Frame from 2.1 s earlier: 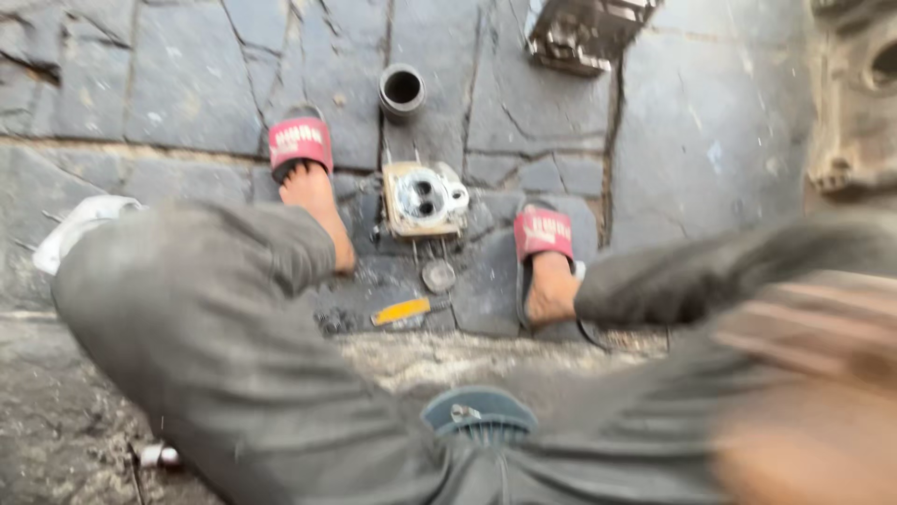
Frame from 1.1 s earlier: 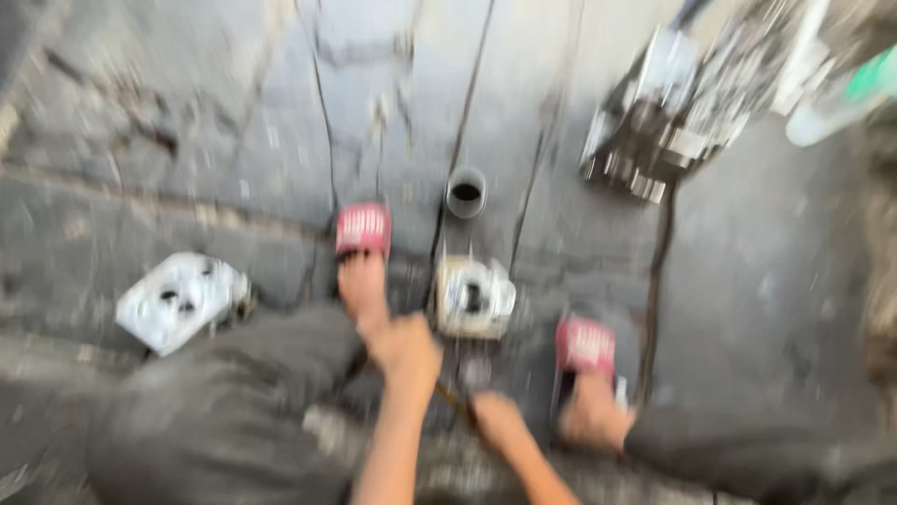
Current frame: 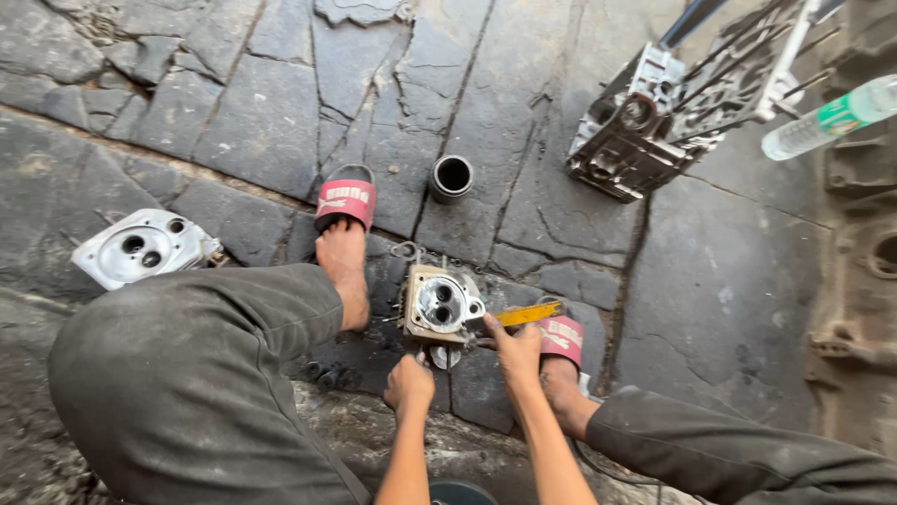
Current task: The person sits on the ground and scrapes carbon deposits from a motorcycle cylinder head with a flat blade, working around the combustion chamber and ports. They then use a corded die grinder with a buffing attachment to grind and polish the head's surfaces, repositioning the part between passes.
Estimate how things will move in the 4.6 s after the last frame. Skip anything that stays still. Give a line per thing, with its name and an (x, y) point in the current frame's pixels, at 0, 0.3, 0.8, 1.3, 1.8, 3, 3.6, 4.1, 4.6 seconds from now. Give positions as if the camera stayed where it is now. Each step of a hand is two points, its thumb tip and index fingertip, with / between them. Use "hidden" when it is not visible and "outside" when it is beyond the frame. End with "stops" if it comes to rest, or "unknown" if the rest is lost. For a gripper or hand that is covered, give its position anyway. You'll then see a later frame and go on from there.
yellow flat scraper blade: (521, 316) (522, 304) (469, 272) (456, 272) (486, 261) (447, 280) (444, 275) (449, 271) (455, 259)
cylinder head with tan-stained edges: (442, 303) (442, 305) (435, 297) (431, 295) (434, 291) (430, 277) stops
left hand: (425, 351)/(417, 357) (395, 294)/(390, 296) (398, 332)/(400, 319) (399, 335)/(400, 321) (399, 333)/(399, 315) (409, 319)/(394, 307) stops
right hand: (486, 318)/(494, 323) (488, 311)/(493, 313) (456, 300)/(466, 308) (448, 305)/(460, 311) (469, 300)/(479, 306) (447, 305)/(452, 303) (447, 299)/(453, 298) (458, 304)/(461, 299) (461, 296)/(466, 296)

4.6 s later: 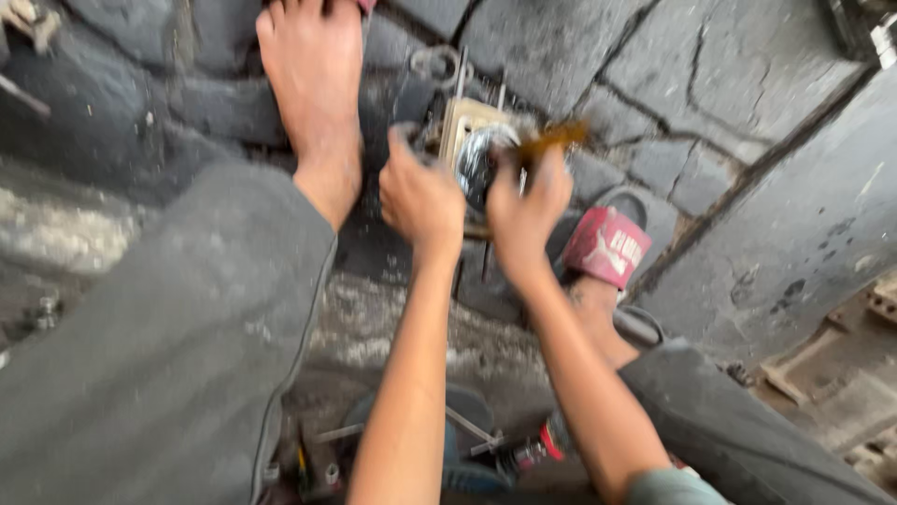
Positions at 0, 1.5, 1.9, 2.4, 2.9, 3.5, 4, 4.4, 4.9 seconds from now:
yellow flat scraper blade: (544, 143) (572, 90) (549, 160) (549, 164) (571, 108) (567, 112) (577, 133) (591, 79) (599, 87)
left hand: (431, 161)/(410, 134) (425, 158)/(407, 129) (428, 160)/(412, 132) (434, 152)/(414, 126) (431, 149)/(414, 121) (432, 149)/(413, 119) (441, 142)/(418, 115) (446, 142)/(416, 113) (436, 146)/(416, 116)
right hand: (510, 151)/(518, 154) (513, 134)/(523, 139) (511, 134)/(524, 144) (515, 132)/(521, 136) (520, 124)/(530, 130) (517, 131)/(526, 137) (522, 131)/(529, 136) (526, 116)/(537, 122) (528, 130)/(533, 132)

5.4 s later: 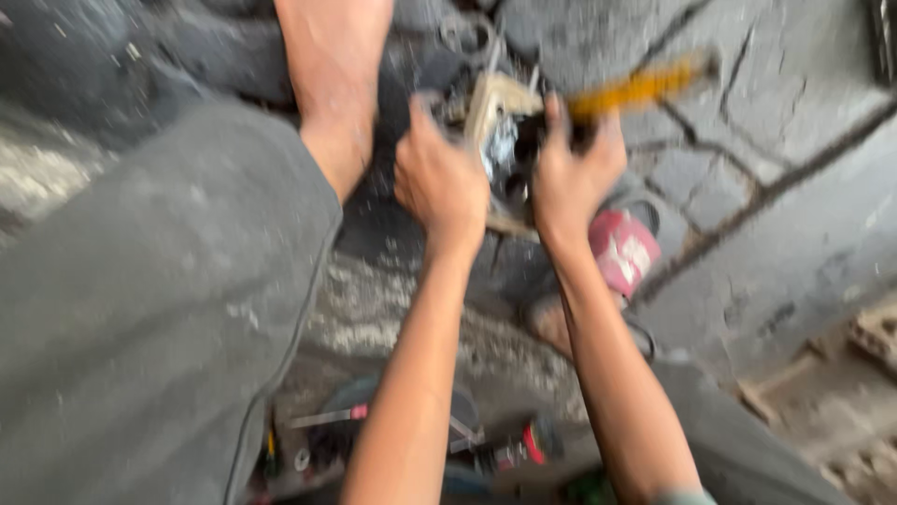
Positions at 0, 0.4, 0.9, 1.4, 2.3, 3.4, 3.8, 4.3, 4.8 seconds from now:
yellow flat scraper blade: (631, 91) (564, 164) (620, 248) (530, 336) (507, 308) (504, 314) (528, 300) (488, 305) (491, 314)
cylinder head with tan-stained edges: (505, 151) (510, 153) (514, 134) (504, 142) (529, 219) (507, 256) (517, 273) (496, 285) (494, 294)
left hand: (448, 136)/(428, 100) (447, 132)/(429, 99) (447, 65)/(427, 55) (438, 85)/(406, 85) (409, 143)/(420, 102) (424, 229)/(431, 194) (426, 272)/(432, 232) (405, 271)/(408, 245) (405, 285)/(401, 256)
right hand: (534, 128)/(548, 126) (521, 166)/(530, 172) (562, 233)/(574, 216) (491, 399)/(538, 264) (498, 324)/(516, 288) (501, 333)/(513, 300) (509, 334)/(531, 298) (491, 314)/(507, 290) (483, 327)/(497, 290)

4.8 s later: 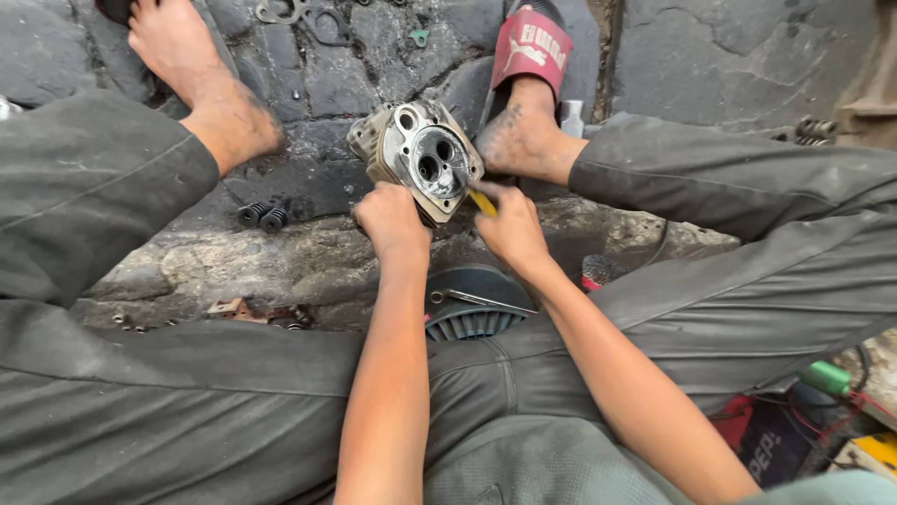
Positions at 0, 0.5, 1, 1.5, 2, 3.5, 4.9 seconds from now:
yellow flat scraper blade: (481, 201) (481, 202) (484, 188) (478, 194) (465, 194) (449, 181) (433, 137)
cylinder head with tan-stained edges: (425, 159) (421, 158) (420, 154) (418, 156) (417, 151) (413, 138) (415, 138)
left hand: (409, 230)/(387, 207) (414, 229)/(397, 209) (412, 229)/(397, 211) (409, 227)/(388, 207) (408, 223)/(384, 202) (385, 185)/(373, 174) (405, 191)/(390, 180)
right hand: (479, 215)/(473, 179) (479, 212)/(473, 176) (481, 214)/(477, 178) (481, 218)/(471, 182) (470, 216)/(454, 177) (465, 194)/(438, 159) (457, 159)/(426, 127)

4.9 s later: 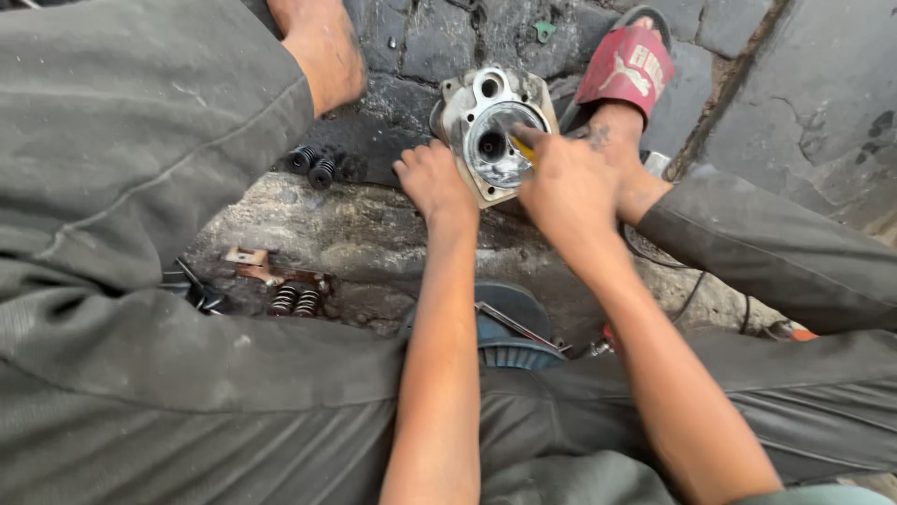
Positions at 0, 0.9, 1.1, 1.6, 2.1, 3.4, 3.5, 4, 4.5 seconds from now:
yellow flat scraper blade: (521, 146) (654, 176) (662, 214) (679, 213) (575, 110) (568, 143) (558, 83) (581, 145) (579, 103)
cylinder head with tan-stained edges: (498, 136) (484, 119) (473, 124) (500, 130) (510, 142) (502, 138) (497, 142) (504, 139) (512, 148)
left hand: (448, 176)/(437, 159) (467, 191)/(440, 170) (504, 204)/(464, 192) (454, 133)/(435, 124) (468, 105)/(460, 98) (476, 134)/(460, 113) (477, 134)/(460, 113) (483, 135)/(469, 118) (482, 136)/(467, 119)
right hand: (539, 177)/(518, 132) (653, 185)/(673, 129) (686, 187)/(666, 147) (676, 278)/(633, 175) (572, 99)/(565, 124) (518, 132)/(535, 132) (519, 127)/(539, 132) (525, 138)/(541, 134) (533, 148)/(551, 149)

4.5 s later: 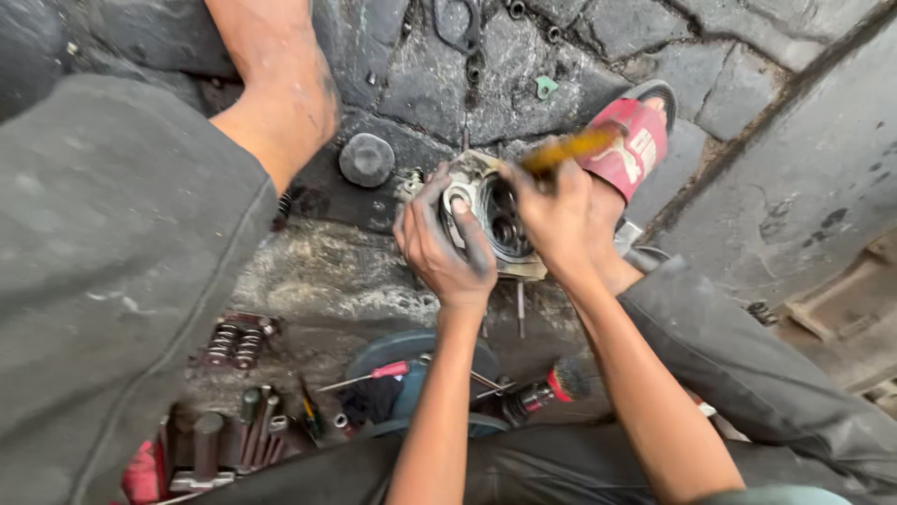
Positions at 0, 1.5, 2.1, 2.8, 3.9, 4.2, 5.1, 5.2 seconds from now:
yellow flat scraper blade: (565, 151) (566, 212) (584, 154) (595, 198) (679, 251) (664, 316) (704, 275) (719, 288)
cylinder head with tan-stained edges: (488, 217) (488, 205) (483, 212) (490, 208) (503, 204) (500, 167) (436, 160) (427, 165)
left hand: (457, 201)/(444, 174) (462, 198)/(451, 178) (469, 198)/(461, 180) (466, 203)/(462, 185) (469, 168)/(460, 146) (481, 149)/(440, 85) (467, 109)/(491, 63) (454, 93)/(463, 58)
right hand: (510, 188)/(528, 192) (507, 191)/(521, 193) (523, 190)/(541, 182) (533, 204)/(551, 209) (604, 243)/(611, 241) (604, 306)/(609, 295) (644, 247)/(659, 234) (642, 275)/(653, 261)

